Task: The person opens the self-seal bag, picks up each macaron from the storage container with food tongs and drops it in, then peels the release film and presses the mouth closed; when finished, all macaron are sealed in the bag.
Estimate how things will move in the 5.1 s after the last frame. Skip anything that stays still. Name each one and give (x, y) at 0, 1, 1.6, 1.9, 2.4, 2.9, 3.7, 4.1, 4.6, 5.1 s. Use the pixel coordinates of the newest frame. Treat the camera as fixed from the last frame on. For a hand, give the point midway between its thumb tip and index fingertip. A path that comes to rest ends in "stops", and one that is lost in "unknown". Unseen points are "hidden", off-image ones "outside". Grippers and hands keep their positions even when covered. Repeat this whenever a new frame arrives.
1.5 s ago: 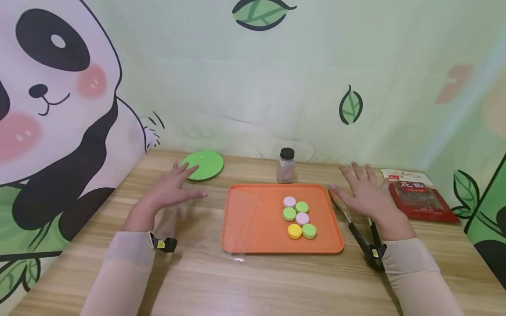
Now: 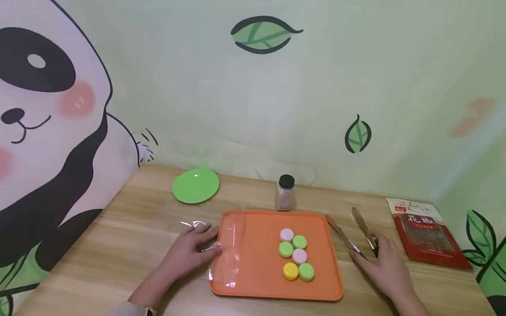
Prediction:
clear plastic self-seal bag: (210, 246) (201, 234) (208, 235) (204, 239) (202, 240) (199, 242) (198, 248) (200, 259) stops
metal tongs with black handles: (361, 243) (373, 237) (370, 239) (362, 240) (333, 231) (313, 237) (255, 241) (237, 250) (239, 249) (242, 248)
pink macaron: (287, 234) (287, 234) (287, 234) (287, 234) (287, 234) (286, 232) (228, 235) hidden hidden hidden
right hand: (350, 235) (362, 235) (357, 234) (349, 236) (320, 227) (306, 232) (254, 236) (234, 243) (235, 242) (241, 240)

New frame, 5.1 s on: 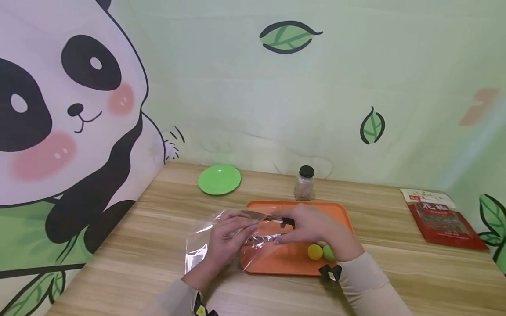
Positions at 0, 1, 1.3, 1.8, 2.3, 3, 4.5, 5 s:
metal tongs with black handles: (273, 228) (298, 221) (320, 218) (358, 211) (355, 210) (348, 218) (349, 229) (350, 228)
green macaron: (322, 226) (322, 226) (322, 226) (322, 226) (322, 226) (322, 226) (327, 217) (329, 215)
right hand: (269, 225) (294, 220) (313, 214) (346, 205) (344, 208) (338, 217) (342, 228) (342, 227)

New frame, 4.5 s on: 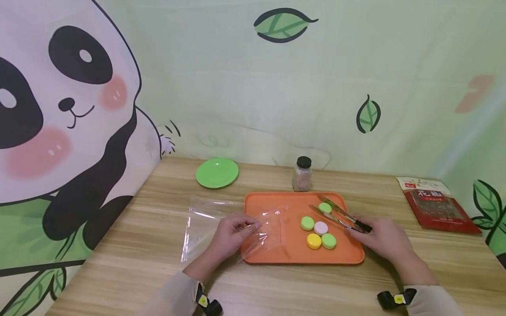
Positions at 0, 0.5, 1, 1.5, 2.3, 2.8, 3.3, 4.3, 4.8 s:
metal tongs with black handles: (346, 219) (347, 218) (347, 217) (345, 219) (284, 225) (288, 218) (336, 222) (337, 216) (340, 214)
green macaron: (325, 208) (327, 206) (324, 211) (327, 209) (263, 223) (255, 231) stops
pink macaron: (320, 228) (320, 228) (320, 228) (320, 228) (320, 228) (320, 228) (320, 228) (326, 218) (326, 216)
left hand: (256, 221) (256, 220) (256, 220) (257, 221) (252, 216) stops
right hand: (339, 218) (339, 217) (339, 216) (337, 218) (285, 226) (286, 218) (329, 219) (330, 217) (332, 215)

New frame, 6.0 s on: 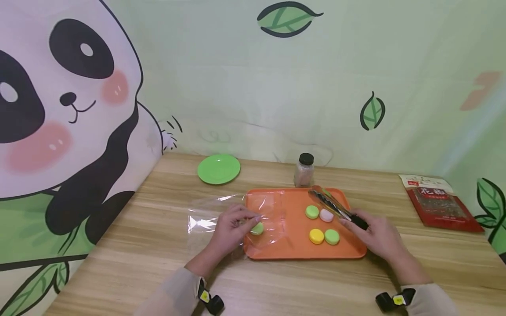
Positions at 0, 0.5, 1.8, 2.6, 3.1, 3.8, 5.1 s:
metal tongs with black handles: (343, 212) (336, 218) (359, 222) (314, 220) (295, 221) (277, 220) (339, 229)
green macaron: (312, 212) (312, 212) (278, 222) stops
pink macaron: (327, 215) (327, 215) (327, 215) (284, 210) (266, 216) hidden hidden
right hand: (333, 213) (333, 221) (350, 226) (313, 225) (298, 223) (281, 221) (333, 225)

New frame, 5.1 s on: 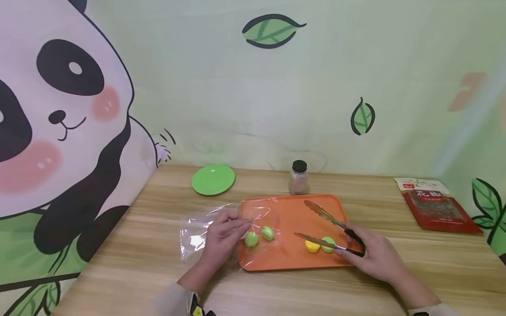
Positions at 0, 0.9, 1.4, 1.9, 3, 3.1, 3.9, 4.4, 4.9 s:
metal tongs with black handles: (335, 235) (330, 252) (330, 255) (334, 252) (331, 248) (331, 248) (335, 248) (339, 247) (331, 253)
yellow macaron: (312, 246) (312, 246) (312, 246) (309, 240) (300, 244) (300, 244) (303, 245) stops
right hand: (328, 232) (323, 250) (321, 253) (326, 253) (325, 251) (325, 251) (331, 254) (334, 256) (332, 264)

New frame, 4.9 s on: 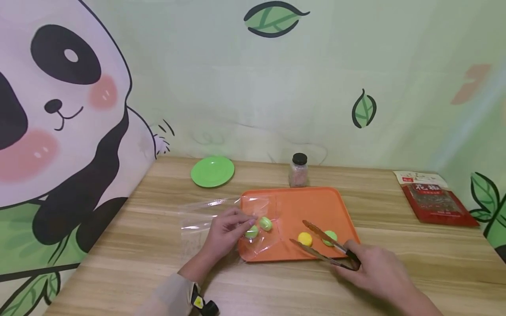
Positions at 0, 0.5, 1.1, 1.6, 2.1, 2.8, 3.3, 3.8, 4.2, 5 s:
metal tongs with black handles: (330, 246) (327, 242) (275, 226) (279, 224) (351, 229) (363, 241) (358, 238) (351, 245) (351, 243) (324, 240)
yellow macaron: (304, 239) (301, 227) (254, 216) (253, 221) stops
green macaron: (329, 238) (329, 238) (329, 238) (329, 238) (329, 238) (329, 238) (329, 238) (324, 234) (323, 232) (302, 229)
left hand: (251, 218) (250, 217) (245, 213) (242, 212) (246, 215) stops
right hand: (331, 257) (322, 250) (281, 231) (278, 225) (341, 228) (353, 238) (347, 235) (346, 247) (345, 248) (321, 244)

